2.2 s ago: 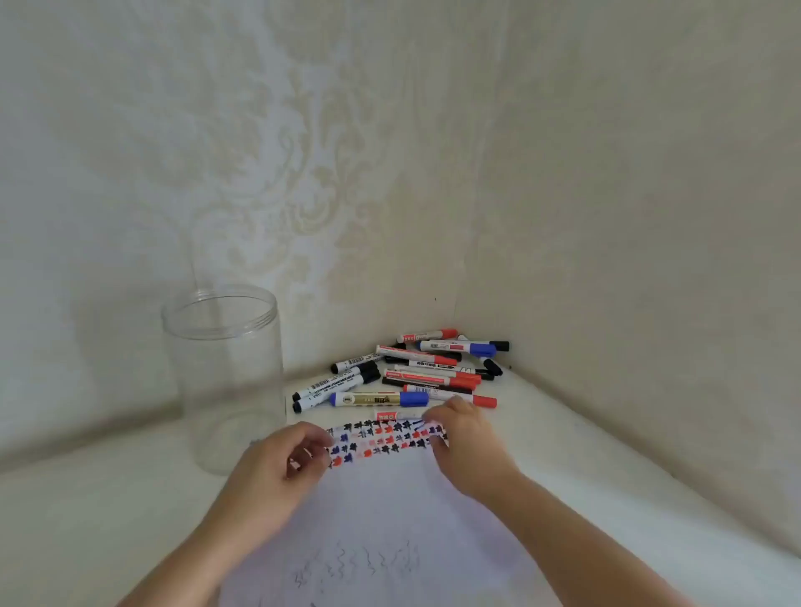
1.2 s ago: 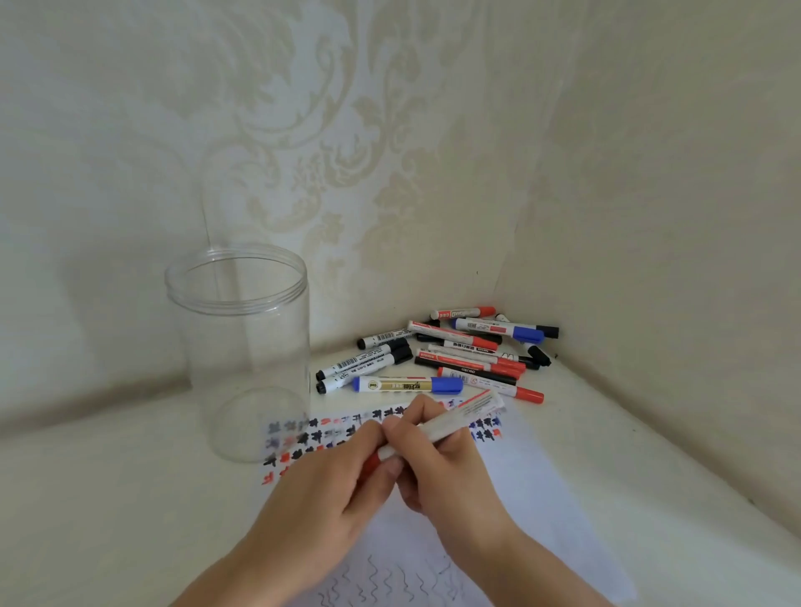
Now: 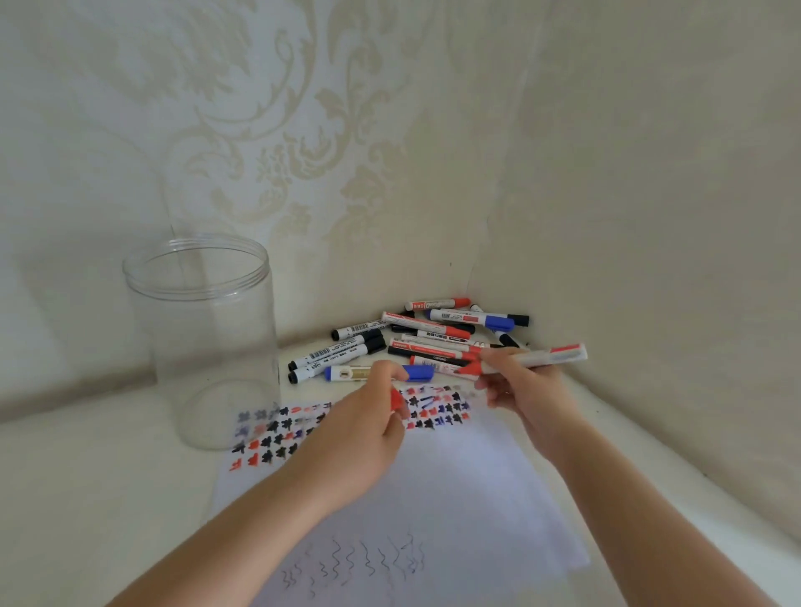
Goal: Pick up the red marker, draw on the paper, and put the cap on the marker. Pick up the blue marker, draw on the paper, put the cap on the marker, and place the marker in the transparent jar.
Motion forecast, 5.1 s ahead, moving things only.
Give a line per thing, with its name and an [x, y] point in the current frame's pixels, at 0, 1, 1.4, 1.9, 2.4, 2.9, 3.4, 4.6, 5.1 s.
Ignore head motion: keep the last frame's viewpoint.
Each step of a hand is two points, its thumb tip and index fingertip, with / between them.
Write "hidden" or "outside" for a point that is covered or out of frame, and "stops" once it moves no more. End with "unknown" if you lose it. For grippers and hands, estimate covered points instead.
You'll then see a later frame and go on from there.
red-capped white marker: [526, 359] [526, 379] [527, 380] [517, 370] [480, 383] [411, 335] [297, 395] stops
blue-capped marker with gold label: [369, 373] [369, 373] [369, 373] [369, 373] [369, 373] [369, 373] [329, 367] [475, 394] [531, 379]
left hand: [410, 404]/[414, 369] [461, 446]/[476, 421] [463, 438]/[481, 408] [447, 415]/[440, 404] [450, 419]/[446, 425] [424, 382]/[423, 397] [397, 400]/[390, 423] [466, 421]/[457, 404] [418, 419]/[423, 377]
right hand: [476, 351]/[474, 365] [479, 390]/[497, 399] [483, 392]/[498, 401] [457, 368]/[485, 385] [450, 368]/[447, 396] [388, 317]/[397, 337] [309, 341]/[318, 350] [437, 386]/[452, 395] [481, 383]/[500, 388]

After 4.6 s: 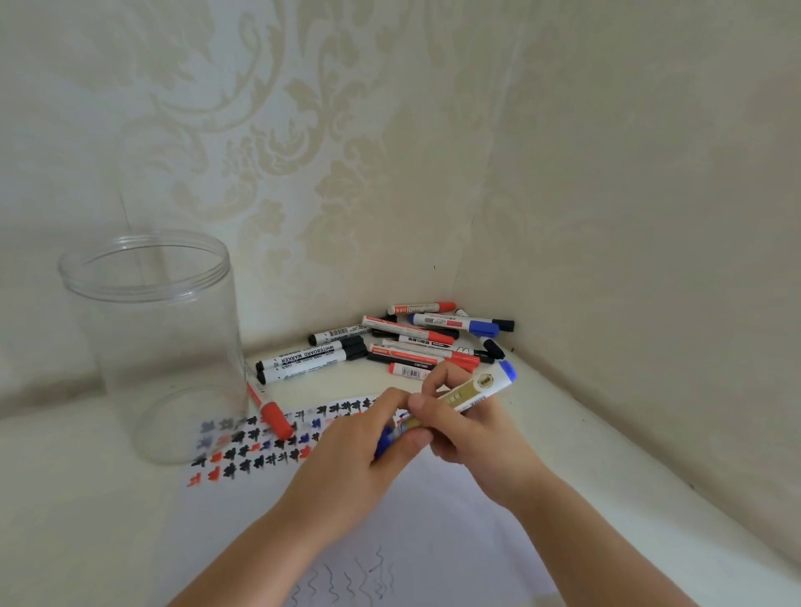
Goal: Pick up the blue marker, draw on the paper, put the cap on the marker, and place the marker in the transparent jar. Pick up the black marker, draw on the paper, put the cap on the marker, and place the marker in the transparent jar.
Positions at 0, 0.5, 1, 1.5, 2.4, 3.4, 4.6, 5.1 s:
blue-capped marker with gold label: [451, 403] [512, 386] [512, 386] [513, 387] [439, 399] [396, 367] [165, 368] [165, 368]
black-capped white marker: [310, 363] [310, 363] [310, 363] [310, 363] [310, 363] hidden [293, 367] [373, 373]
left hand: [438, 433]/[429, 414] [391, 429]/[397, 385] [397, 439]/[407, 400] [396, 438]/[405, 398] [404, 420]/[415, 401] [377, 381]/[359, 359] [205, 337]/[219, 334] [326, 423]/[328, 388]
right hand: [409, 394]/[425, 404] [460, 390]/[479, 395] [466, 396]/[478, 403] [465, 399]/[477, 406] [434, 364]/[408, 391] [408, 335]/[362, 375] [343, 371]/[308, 344] [337, 378]/[353, 385]

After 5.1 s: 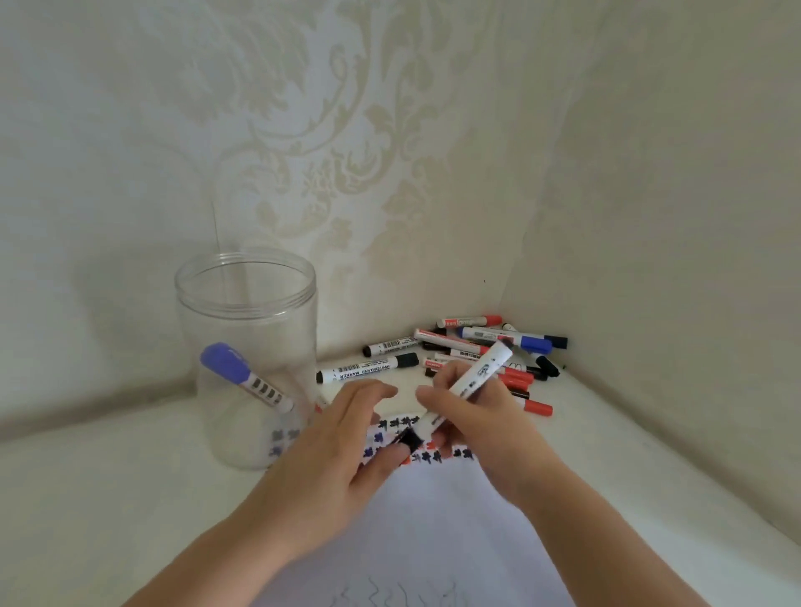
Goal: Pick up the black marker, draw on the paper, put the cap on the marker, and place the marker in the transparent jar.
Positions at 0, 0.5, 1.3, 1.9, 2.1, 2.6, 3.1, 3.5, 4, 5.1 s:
black-capped white marker: [456, 395] [432, 415] [343, 443] [344, 443] [346, 441] [360, 429] [339, 428] [334, 425] [207, 193] [290, 379]
black-capped whiteboard marker with barcode: [367, 369] [367, 369] [367, 369] [367, 369] [367, 369] [367, 369] [367, 369] [367, 369] [367, 369] [405, 356]
left hand: [409, 444]/[411, 409] [412, 456]/[410, 468] [260, 490]/[266, 470] [255, 498]/[262, 470] [253, 498]/[267, 470] [261, 499]/[251, 482] [273, 467]/[273, 473] [278, 476]/[274, 457] [65, 97]/[98, 80] [338, 444]/[363, 445]
right hand: [411, 397]/[428, 404] [385, 400]/[388, 434] [290, 455]/[304, 470] [283, 463]/[303, 477] [286, 464]/[309, 477] [304, 431]/[322, 452] [307, 409]/[275, 450] [310, 404]/[278, 445] [383, 351]/[376, 353] [384, 373]/[390, 362]

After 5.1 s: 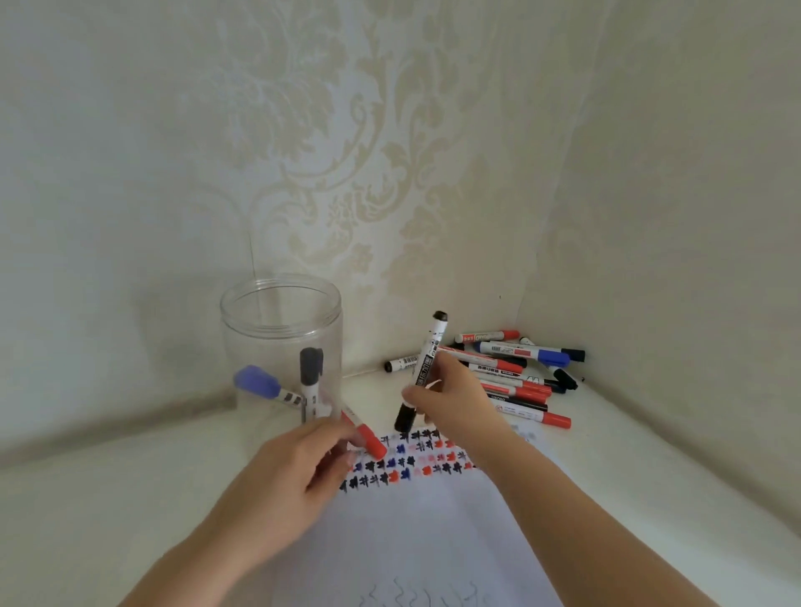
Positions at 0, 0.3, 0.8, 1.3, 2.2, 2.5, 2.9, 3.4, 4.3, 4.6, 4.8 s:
black-capped whiteboard marker with barcode: [423, 372] [412, 433] [381, 457] [406, 446] [387, 455] [386, 459] [401, 454] [404, 453] [383, 450] [334, 397] [243, 298]
left hand: [362, 455]/[385, 455] [371, 487]/[366, 446] [342, 497]/[336, 487] [283, 451]/[298, 471] [274, 488]/[298, 477] [274, 488]/[301, 479] [297, 496]/[317, 473] [321, 521]/[318, 488] [331, 491]/[339, 484] [252, 442]/[277, 411] [136, 326]/[132, 299]
right hand: [403, 388]/[409, 377] [355, 424]/[369, 444] [326, 445]/[347, 477] [348, 436]/[347, 458] [328, 476]/[347, 489] [326, 476]/[345, 490] [340, 467]/[359, 483] [349, 457]/[368, 477] [364, 428]/[337, 466] [377, 399]/[350, 415] [403, 355]/[372, 378]

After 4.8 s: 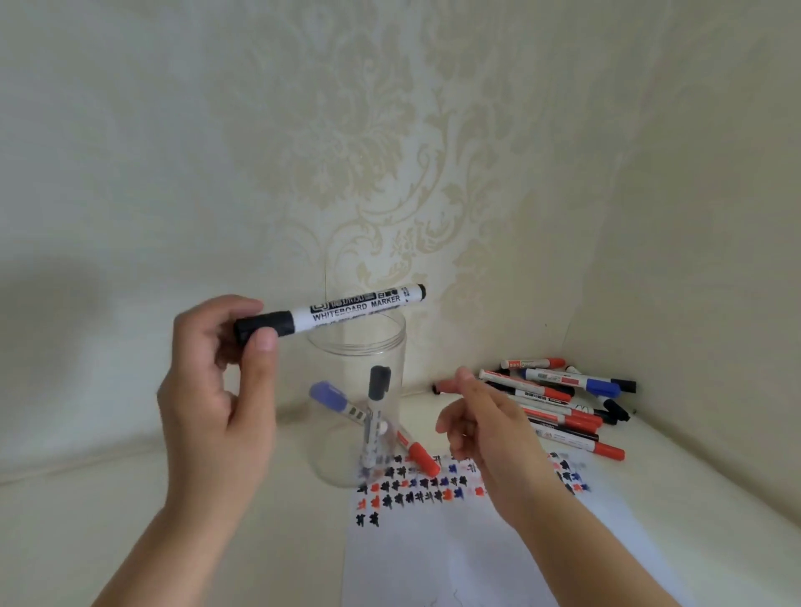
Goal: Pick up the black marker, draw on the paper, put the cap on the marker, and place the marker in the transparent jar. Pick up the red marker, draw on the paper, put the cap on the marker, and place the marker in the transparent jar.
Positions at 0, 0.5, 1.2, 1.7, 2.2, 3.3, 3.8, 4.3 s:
black-capped whiteboard marker with barcode: [332, 313] [333, 411] stops
slim red marker with barcode: [572, 439] [572, 439] [547, 429] [551, 394] [490, 440] [460, 467] [451, 458] [441, 469]
left hand: [264, 333]/[266, 311] [364, 304]/[360, 317] [500, 419]/[513, 422] [506, 427]/[521, 426] [453, 461]/[453, 458] [427, 503]/[412, 494] [371, 491]/[362, 474] [371, 498]/[377, 477]
right hand: [460, 370]/[430, 391] [468, 358]/[450, 375] [566, 432]/[555, 412] [541, 408]/[540, 399] [442, 426]/[454, 454] [411, 460]/[437, 486] [404, 479]/[422, 479] [393, 480]/[410, 490]

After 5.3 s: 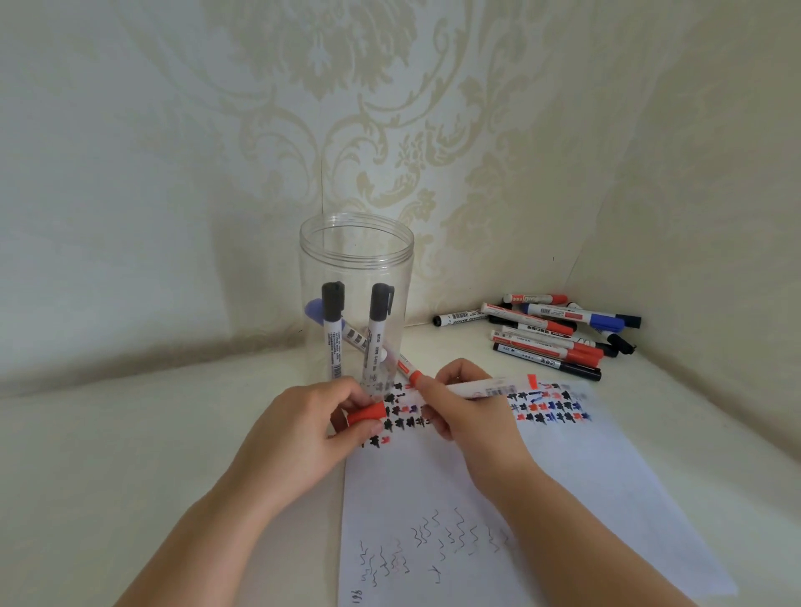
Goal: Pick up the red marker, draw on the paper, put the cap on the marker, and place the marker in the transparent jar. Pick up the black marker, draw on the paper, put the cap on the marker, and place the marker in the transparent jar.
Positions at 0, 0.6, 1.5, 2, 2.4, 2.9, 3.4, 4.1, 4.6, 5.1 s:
slim red marker with barcode: [466, 390] [442, 388] [440, 360] [354, 238] [369, 270] [385, 305] stops
slim black marker: [546, 360] [546, 360] [546, 360] [546, 360] [546, 360] [537, 352] [555, 328] [497, 369] [454, 386] [460, 388]
left hand: [381, 428]/[374, 416] [398, 425]/[390, 403] [396, 375]/[405, 356] [348, 193]/[348, 200] [418, 224]/[423, 236] [499, 353]/[508, 357] [522, 363]/[519, 346] [460, 383]/[463, 375] [369, 415]/[382, 402] [380, 421]/[392, 408]
right hand: [416, 383]/[434, 395] [403, 381]/[409, 400] [466, 327]/[437, 367] [488, 288]/[463, 313] [487, 305]/[468, 328] [558, 355]/[544, 339] [528, 339]/[527, 329] [461, 351]/[470, 375] [408, 398]/[426, 403] [420, 396]/[437, 407]

